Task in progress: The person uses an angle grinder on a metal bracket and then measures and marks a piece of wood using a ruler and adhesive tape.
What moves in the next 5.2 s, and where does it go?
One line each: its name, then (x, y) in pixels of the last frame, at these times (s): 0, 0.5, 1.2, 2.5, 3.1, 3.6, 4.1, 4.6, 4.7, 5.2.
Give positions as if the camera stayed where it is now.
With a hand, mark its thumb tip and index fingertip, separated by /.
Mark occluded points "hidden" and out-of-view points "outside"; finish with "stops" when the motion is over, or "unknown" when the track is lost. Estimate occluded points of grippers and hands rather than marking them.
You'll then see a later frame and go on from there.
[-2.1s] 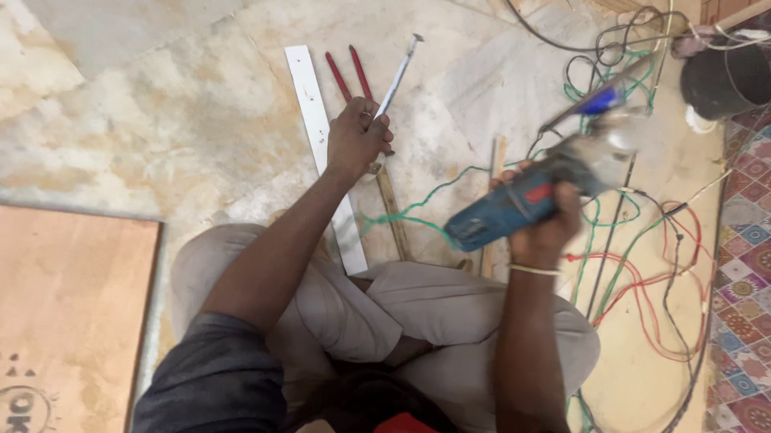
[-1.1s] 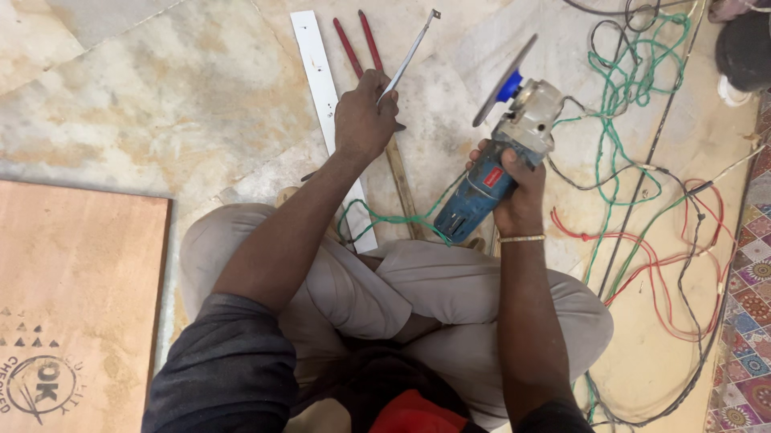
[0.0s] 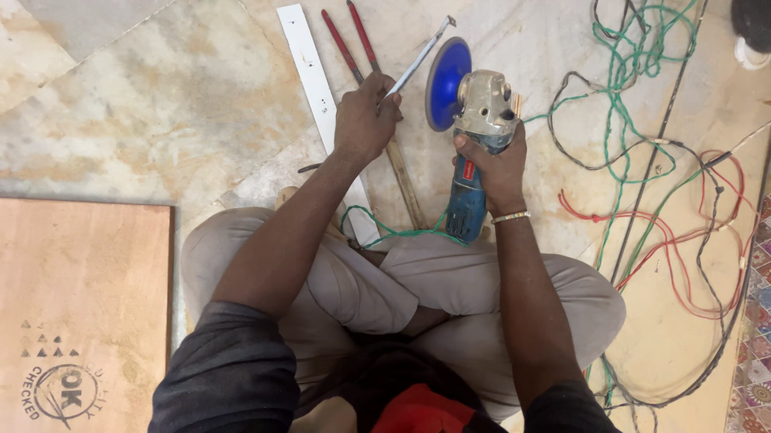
blue angle grinder: (479, 135) (479, 134) (480, 134) (483, 135) (485, 134) (507, 136) (559, 146) (569, 153) stops
white and blue tape measure: (395, 90) (399, 92) (398, 92) (397, 89) (396, 88) (390, 86) (388, 104) (391, 101) (390, 101) (397, 85)
right hand: (457, 138)/(485, 115) (455, 136)/(486, 112) (457, 135)/(484, 113) (458, 136)/(485, 114) (462, 136)/(487, 113) (487, 144)/(503, 119) (602, 143)/(557, 116) (621, 151)/(574, 125) (620, 153)/(572, 126) (624, 160)/(571, 129)

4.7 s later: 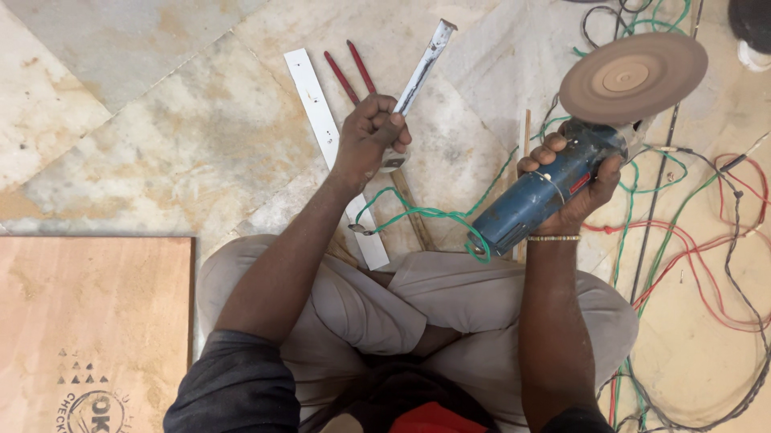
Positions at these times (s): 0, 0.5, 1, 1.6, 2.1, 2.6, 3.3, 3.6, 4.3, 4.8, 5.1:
blue angle grinder: (571, 166) (570, 171) (579, 172) (578, 173) (572, 166) (557, 164) (470, 108) (467, 68) (455, 54) (462, 78) (462, 78)
white and blue tape measure: (395, 127) (400, 113) (369, 98) (334, 92) (307, 161) (296, 206) (296, 206) (296, 206) (296, 206) (315, 183) (387, 151)
left hand: (400, 114)/(401, 113) (401, 115)/(400, 111) (377, 103)/(367, 93) (389, 111)/(323, 68) (359, 132)/(344, 115) (469, 189)/(467, 157) (476, 179)/(461, 170) (474, 179)/(450, 141) unknown
right hand: (622, 163)/(572, 140) (627, 169)/(572, 143) (636, 170)/(582, 142) (637, 166)/(577, 141) (634, 160)/(581, 144) (604, 167)/(544, 131) (445, 140)/(448, 137) (453, 107)/(456, 101) (473, 99)/(480, 63) (425, 146)/(423, 122) (411, 149)/(402, 129)

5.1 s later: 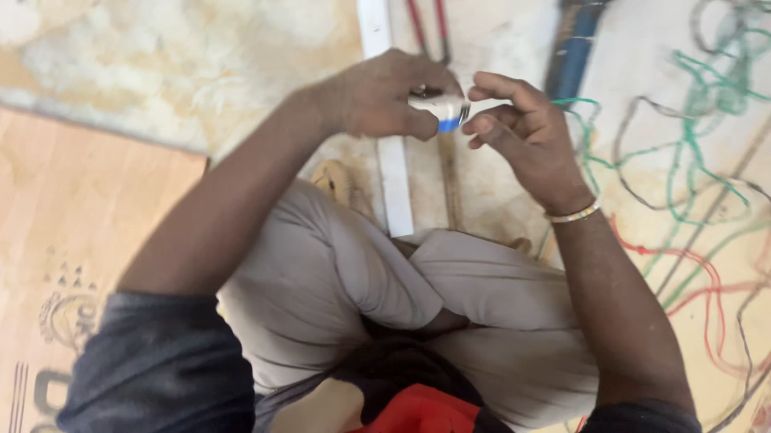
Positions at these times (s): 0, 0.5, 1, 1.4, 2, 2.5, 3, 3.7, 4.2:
white and blue tape measure: (443, 112) (495, 145) (453, 97) (439, 128) (446, 125) (423, 130) (410, 150) stops
left hand: (421, 131)/(445, 96) (525, 172)/(521, 127) (514, 102)/(495, 90) (487, 132)/(492, 93) (525, 129)/(520, 108) (507, 120)/(505, 128) (495, 152)/(500, 153) (499, 164)/(494, 157) (491, 160)/(496, 155)
right hand: (483, 126)/(478, 95) (543, 167)/(568, 148) (587, 177)/(622, 175) (605, 182)/(636, 175) (605, 192)/(622, 193) (593, 192)/(618, 202) (577, 209)/(618, 222) (593, 210)/(624, 220) (595, 205)/(618, 218)

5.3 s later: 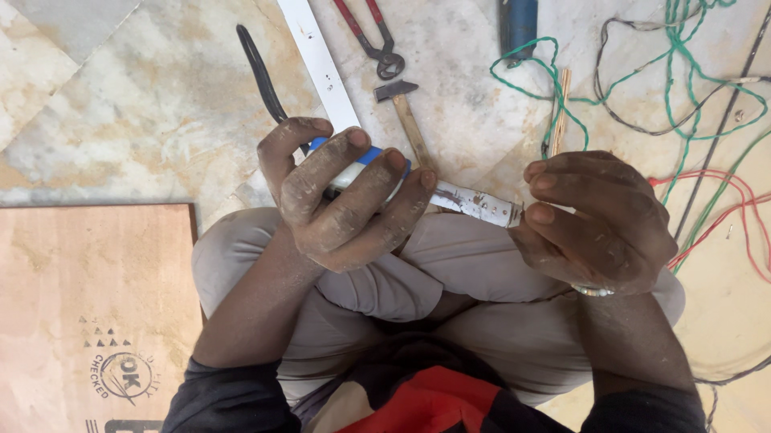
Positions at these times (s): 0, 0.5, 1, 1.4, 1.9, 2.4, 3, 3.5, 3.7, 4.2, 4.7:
white and blue tape measure: (357, 166) (362, 171) (362, 170) (373, 173) (374, 172) (379, 168) (398, 159) (396, 160) (388, 165) (395, 165) (417, 166)
left hand: (431, 173)/(427, 180) (431, 169)/(431, 182) (430, 175)/(439, 185) (439, 180)/(444, 184) (449, 184)/(444, 179) (449, 167)/(441, 168) (471, 197)/(436, 154) (473, 198)/(428, 154) (478, 208)/(429, 158) (467, 203)/(436, 159) (452, 186)/(443, 149)
right hand: (508, 205)/(541, 213) (516, 200)/(536, 209) (498, 212)/(521, 212) (485, 240)/(516, 213) (482, 208)/(532, 209) (499, 193)/(536, 191) (491, 178)/(523, 188) (484, 194)/(509, 197) (470, 205)/(494, 213) (495, 186)/(515, 194) (473, 167)/(478, 138)

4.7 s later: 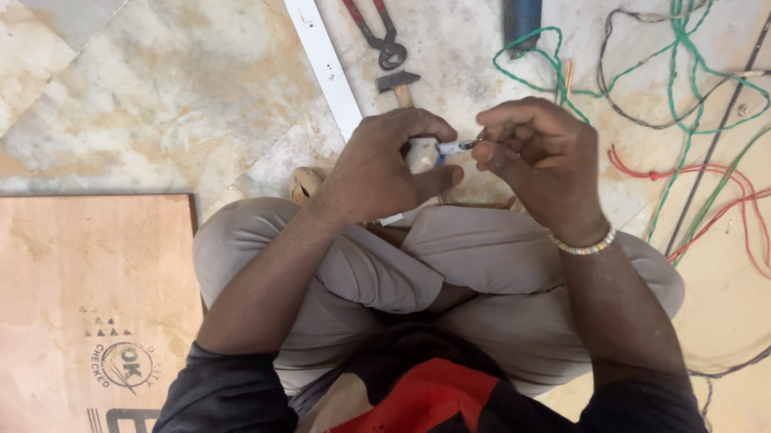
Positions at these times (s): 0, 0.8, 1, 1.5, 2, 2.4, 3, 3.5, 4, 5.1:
white and blue tape measure: (422, 155) (438, 171) (417, 152) (426, 157) (416, 144) (395, 125) (397, 128) (430, 143) (433, 148) (387, 112)
left hand: (457, 175)/(448, 138) (457, 183)/(464, 113) (432, 168)/(436, 129) (440, 176)/(435, 121) (426, 162)/(424, 121) (406, 146)/(397, 94) (409, 150)/(399, 99) (438, 166)/(432, 110) (440, 167)/(440, 114) (415, 113)/(408, 105)
right hand: (477, 155)/(483, 126) (461, 179)/(463, 159) (495, 170)/(511, 158) (476, 156)/(480, 139) (499, 162)/(523, 148) (590, 103)/(615, 101) (550, 119)/(575, 115) (475, 144)/(487, 130) (451, 164)/(463, 142) (497, 115)/(507, 91)

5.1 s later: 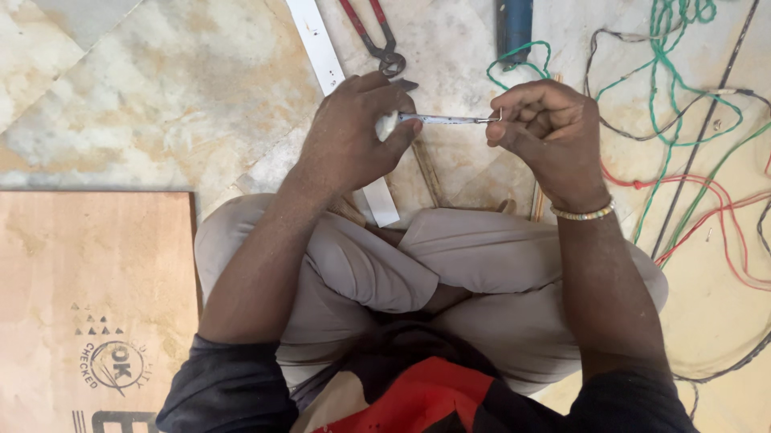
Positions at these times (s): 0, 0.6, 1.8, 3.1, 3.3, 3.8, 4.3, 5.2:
white and blue tape measure: (388, 124) (427, 164) (433, 144) (404, 140) (404, 136) (405, 135) (374, 117) (243, 51)
long white strip: (329, 75) (329, 75) (329, 75) (329, 75) (329, 75) (329, 75) (329, 75) (297, 89)
left hand: (414, 125)/(408, 118) (441, 186)/(443, 132) (435, 173)/(427, 141) (414, 145)/(404, 134) (413, 141)/(404, 131) (416, 139)/(404, 129) (389, 116)/(375, 112) (244, 62)/(240, 60)
right hand: (489, 129)/(497, 108) (450, 166)/(448, 147) (438, 156)/(444, 146) (629, 120)/(649, 113) (605, 105)/(613, 102) (540, 108)/(534, 113) (484, 100)/(478, 103) (319, 141)/(344, 112)

